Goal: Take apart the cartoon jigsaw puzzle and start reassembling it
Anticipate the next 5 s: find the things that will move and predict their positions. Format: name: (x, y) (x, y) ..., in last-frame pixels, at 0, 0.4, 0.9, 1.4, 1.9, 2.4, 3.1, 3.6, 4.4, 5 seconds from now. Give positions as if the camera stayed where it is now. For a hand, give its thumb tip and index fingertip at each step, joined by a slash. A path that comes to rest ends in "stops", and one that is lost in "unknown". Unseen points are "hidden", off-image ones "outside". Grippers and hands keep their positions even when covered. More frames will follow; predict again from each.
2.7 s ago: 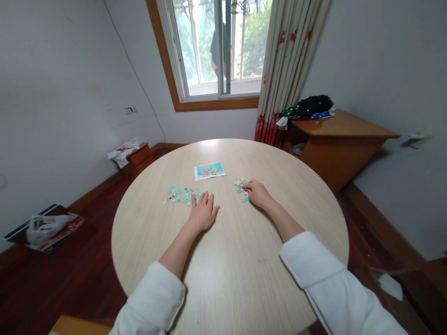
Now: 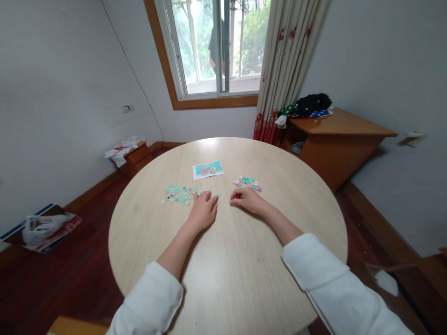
left hand: (215, 205)/(218, 198) (223, 210)/(226, 200) (214, 204)/(215, 197) (216, 205)/(214, 194) (217, 205)/(214, 194) (217, 206)/(214, 195) (231, 215)/(234, 206) (220, 207)/(218, 197) (221, 207)/(226, 207) (213, 205)/(221, 204)
right hand: (230, 201)/(231, 202) (240, 193)/(242, 195) (252, 192)/(250, 194) (240, 195)/(235, 196) (227, 208)/(227, 209) (228, 204)/(227, 203) (253, 199)/(252, 197) (251, 184)/(248, 184) (240, 190)/(238, 192) (257, 181)/(252, 180)

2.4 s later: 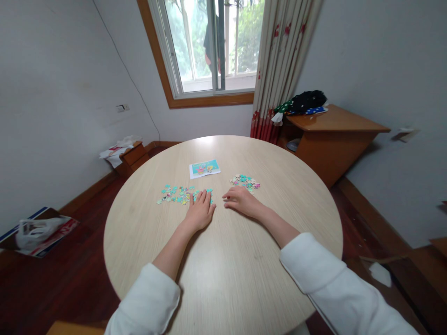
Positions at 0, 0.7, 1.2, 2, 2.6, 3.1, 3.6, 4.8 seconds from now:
turquoise puzzle piece: hidden hidden hidden hidden hidden (240, 187) (224, 202) (226, 201)
left hand: (214, 205)/(211, 194) (229, 213)/(232, 204) (217, 206)/(215, 195) (218, 205)/(224, 206) (211, 204)/(218, 203) (215, 205)/(222, 205) (215, 203)/(220, 204) (207, 200)/(214, 201)
right hand: (226, 203)/(224, 201) (250, 197)/(249, 195) (248, 182)/(245, 182) (237, 188)/(235, 190) (254, 179)/(249, 178) (240, 188)/(237, 187) (225, 200)/(223, 200) (231, 190)/(229, 184)

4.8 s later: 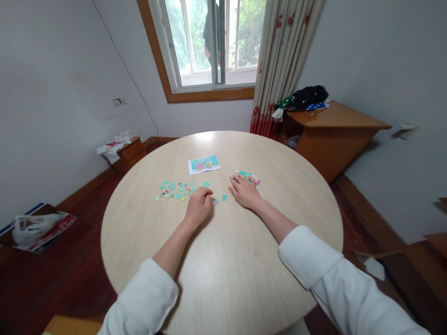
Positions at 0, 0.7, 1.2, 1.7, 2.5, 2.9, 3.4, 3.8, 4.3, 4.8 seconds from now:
black and white patterned puzzle piece: hidden (242, 178) (211, 186) (203, 193) stops
pale yellow puzzle piece: hidden hidden hidden hidden hidden hidden (237, 177) (226, 178) (223, 184) (227, 182)
left hand: (206, 196)/(213, 197) (169, 184)/(171, 181) (155, 187)/(157, 183) (175, 189)/(173, 181) (179, 188)/(175, 182) stops
right hand: (230, 186)/(228, 180) (239, 178)/(241, 182) (211, 188)/(207, 186) (204, 193)/(201, 193) (229, 176)/(225, 174) (238, 176)/(235, 178) (238, 174)/(235, 176) (226, 177)/(224, 179) (222, 186)/(222, 183) (238, 173)/(235, 174)

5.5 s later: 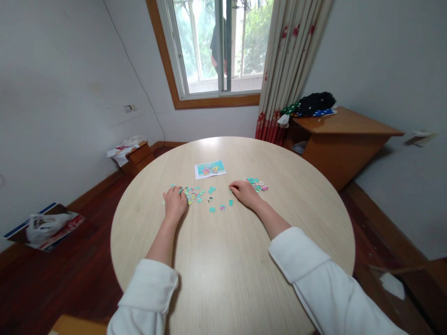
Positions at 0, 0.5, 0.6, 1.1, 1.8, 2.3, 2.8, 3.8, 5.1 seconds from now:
yellow and brown puzzle piece: hidden hidden hidden (243, 183) (227, 189) stops
right hand: (230, 187)/(228, 189) (246, 180)/(245, 180) (246, 181)/(244, 181) (242, 182)/(243, 183) (227, 185)/(227, 189) (231, 183)/(231, 185) (251, 182)/(251, 182) (262, 178)/(261, 178) (276, 180)/(272, 180)

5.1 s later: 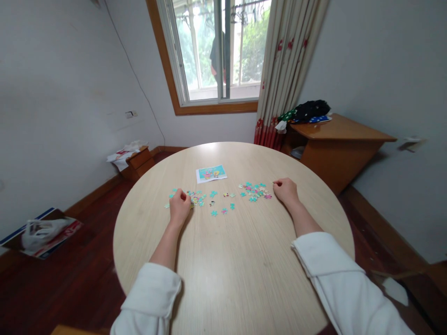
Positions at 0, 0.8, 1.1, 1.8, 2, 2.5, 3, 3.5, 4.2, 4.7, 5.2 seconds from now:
left hand: (187, 196)/(185, 200) (188, 201)/(186, 204) (189, 204)/(188, 208) (187, 209)/(185, 213) stops
right hand: (276, 184)/(272, 184) (265, 191)/(264, 192) (266, 190)/(265, 190) (273, 191)/(269, 191) (273, 192)/(270, 192) (273, 192)/(269, 192) (272, 191)/(269, 191) (264, 191)/(262, 190) stops

